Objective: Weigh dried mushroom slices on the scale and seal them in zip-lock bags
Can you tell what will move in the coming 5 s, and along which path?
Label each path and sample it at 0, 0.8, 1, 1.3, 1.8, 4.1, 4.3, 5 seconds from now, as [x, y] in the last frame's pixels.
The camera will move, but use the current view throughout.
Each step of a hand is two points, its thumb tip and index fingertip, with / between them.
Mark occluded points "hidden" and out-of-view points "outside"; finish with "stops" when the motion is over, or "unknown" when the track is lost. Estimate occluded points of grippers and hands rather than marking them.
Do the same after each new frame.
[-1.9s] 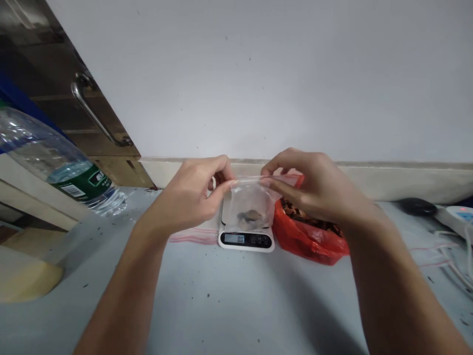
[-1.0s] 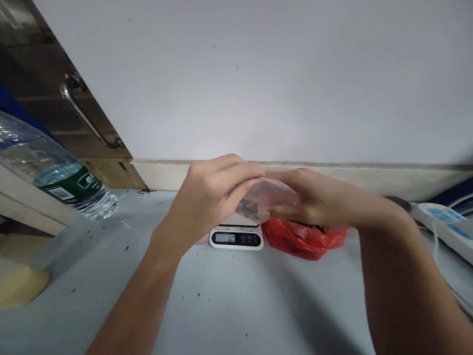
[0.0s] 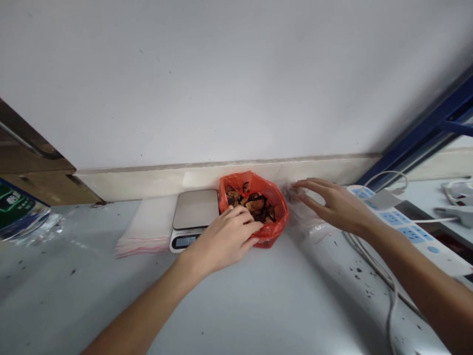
clear zip-lock bag: [310, 215] [301, 216] [300, 216] [301, 217] [288, 217] stops
broad tan mushroom slice: hidden hidden hidden hidden hidden hidden [217, 197] [193, 224]
left hand: [258, 237]/[259, 234] [257, 237]/[258, 237] [257, 236]/[258, 236] [257, 243]/[259, 241] [218, 204]/[225, 203] [155, 240]/[162, 226] [156, 239]/[163, 226] [141, 211]/[159, 205]
right hand: [296, 192]/[284, 188] [285, 207]/[274, 189] [285, 207]/[274, 192] [281, 205]/[275, 190] [247, 221]/[239, 213] [243, 200]/[236, 208] [218, 198]/[211, 200] [198, 189]/[191, 190]

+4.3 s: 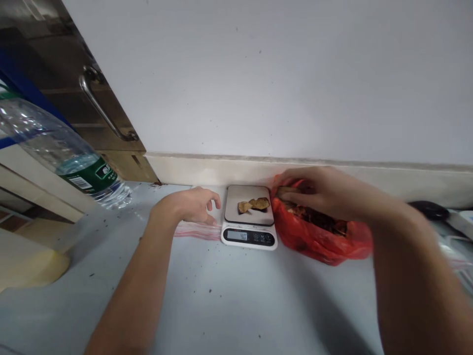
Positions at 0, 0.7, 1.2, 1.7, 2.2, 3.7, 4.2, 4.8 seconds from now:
clear zip-lock bag: hidden [211, 200] [236, 189] [234, 200] [208, 204] [231, 195] [213, 194] [215, 206]
broad tan mushroom slice: [287, 193] [252, 217] [252, 217] [252, 217] [250, 241] [248, 214] [245, 215] [251, 200]
left hand: [213, 225]/[215, 212] [202, 195]/[215, 191] [248, 192]/[242, 161] [239, 233]/[245, 168] [218, 226]/[214, 186] [244, 217]/[245, 173] [226, 211]/[219, 174] [225, 226]/[225, 194]
right hand: [284, 194]/[274, 195] [261, 181]/[251, 182] [234, 184]/[245, 205] [239, 182]/[244, 195] [253, 236]/[251, 246] [249, 202]/[237, 205] [258, 192]/[247, 185] [254, 209]/[243, 211]

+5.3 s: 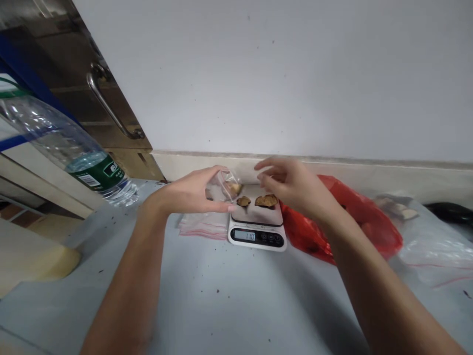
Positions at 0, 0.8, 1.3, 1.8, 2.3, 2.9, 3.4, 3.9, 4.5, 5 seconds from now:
clear zip-lock bag: [222, 189] [216, 193] [220, 203] [196, 202] [214, 201] [258, 206] [267, 200] [268, 197] [262, 198] [381, 174]
small tan mushroom slice: [243, 201] [241, 195] [240, 190] hidden hidden hidden hidden hidden hidden hidden
long tan mushroom slice: [266, 201] [239, 211] [227, 269] [226, 270] [229, 192] hidden hidden hidden hidden hidden
left hand: [240, 208]/[230, 175] [232, 207]/[225, 177] [232, 221]/[229, 190] [211, 213]/[210, 184] [226, 219]/[233, 182] [244, 177]/[246, 180] [256, 176]/[253, 186] [247, 173]/[241, 182] [244, 173]/[240, 183] [347, 177]/[369, 188]
right hand: [257, 181]/[249, 175] [249, 181]/[241, 179] [241, 197]/[230, 182] [238, 280]/[223, 277] [243, 196]/[232, 192] [260, 183]/[279, 184] [273, 178]/[272, 178] [293, 174]/[288, 179] [302, 182]/[311, 189] [383, 175]/[348, 170]

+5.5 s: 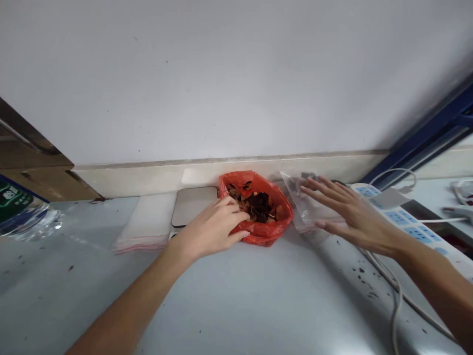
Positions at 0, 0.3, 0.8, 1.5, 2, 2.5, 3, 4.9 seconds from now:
clear zip-lock bag: [310, 205] [300, 206] stops
bunch of dried mushroom slices: hidden hidden hidden hidden [173, 187] [173, 211] [176, 214] [176, 214]
dark mushroom slice: hidden hidden hidden hidden [190, 179] [178, 205] stops
left hand: [248, 232]/[247, 230] [241, 250]/[245, 250] [245, 247]/[247, 252] [206, 209]/[213, 213] [164, 209]/[171, 197] [161, 219]/[169, 198] [157, 217]/[166, 198] [137, 204]/[155, 192]
right hand: [307, 218]/[293, 191] [279, 198]/[277, 196] [254, 222]/[256, 217] [263, 206]/[253, 202] [209, 188]/[204, 182] [202, 205]/[191, 199] [200, 193]/[195, 189] [234, 189]/[225, 186]

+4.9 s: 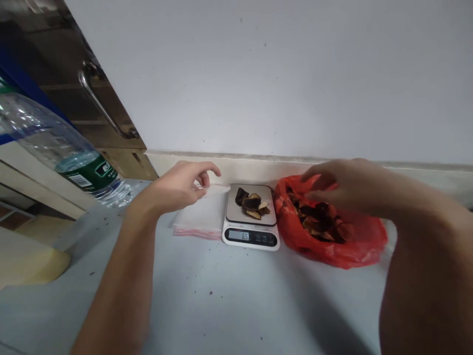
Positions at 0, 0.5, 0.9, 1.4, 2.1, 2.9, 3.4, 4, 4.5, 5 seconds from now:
clear zip-lock bag: [203, 204] [232, 190] [244, 191] [228, 199] [226, 198] [226, 199] [221, 199] [216, 201] [217, 204] [223, 209]
bunch of dried mushroom slices: [254, 205] [254, 205] [254, 205] [254, 205] [254, 205] [254, 205] [254, 205] [254, 205] [253, 201] [257, 195]
left hand: [205, 189]/[218, 180] [235, 179]/[230, 161] [241, 214]/[246, 160] [230, 216]/[231, 178] [228, 215]/[229, 177] [226, 214]/[228, 177] [222, 214]/[223, 177] [215, 215]/[217, 182] [215, 219]/[220, 189] [223, 226]/[231, 198]
right hand: [307, 190]/[294, 185] [234, 183]/[247, 201] [247, 175]/[259, 185] [294, 202]/[301, 204] [315, 204]/[313, 213] [258, 198]/[255, 196] [281, 188]/[276, 190] [265, 192]/[264, 187] [257, 214]/[244, 200] [263, 204]/[255, 201]

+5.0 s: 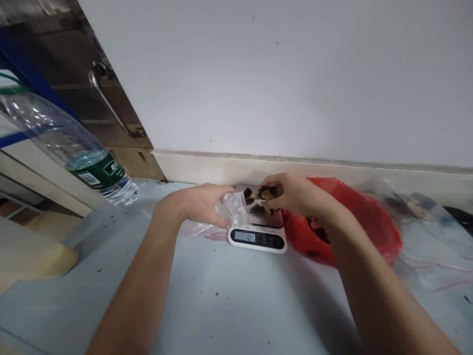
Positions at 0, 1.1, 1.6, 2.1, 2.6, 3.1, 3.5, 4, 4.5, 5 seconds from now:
clear zip-lock bag: [230, 210] [226, 191] [224, 204] [230, 201] [240, 196] [270, 197] [276, 202] [276, 206] [266, 193] [339, 219]
bunch of dried mushroom slices: [266, 196] [206, 214] [191, 224] [204, 222] [235, 217] hidden hidden hidden [276, 224] hidden
dark mushroom slice: [248, 195] [248, 195] [246, 196] [241, 187] hidden hidden hidden hidden hidden hidden
left hand: [230, 227]/[237, 199] [235, 207]/[235, 171] [221, 217]/[227, 184] unknown
right hand: [271, 205]/[262, 202] [271, 188]/[259, 181] [251, 194]/[249, 195] [245, 195]/[236, 191] [255, 186]/[269, 189] [278, 179]/[312, 182] [277, 187]/[319, 186] [271, 180]/[282, 194] [308, 178]/[304, 185] [341, 213]/[329, 223]

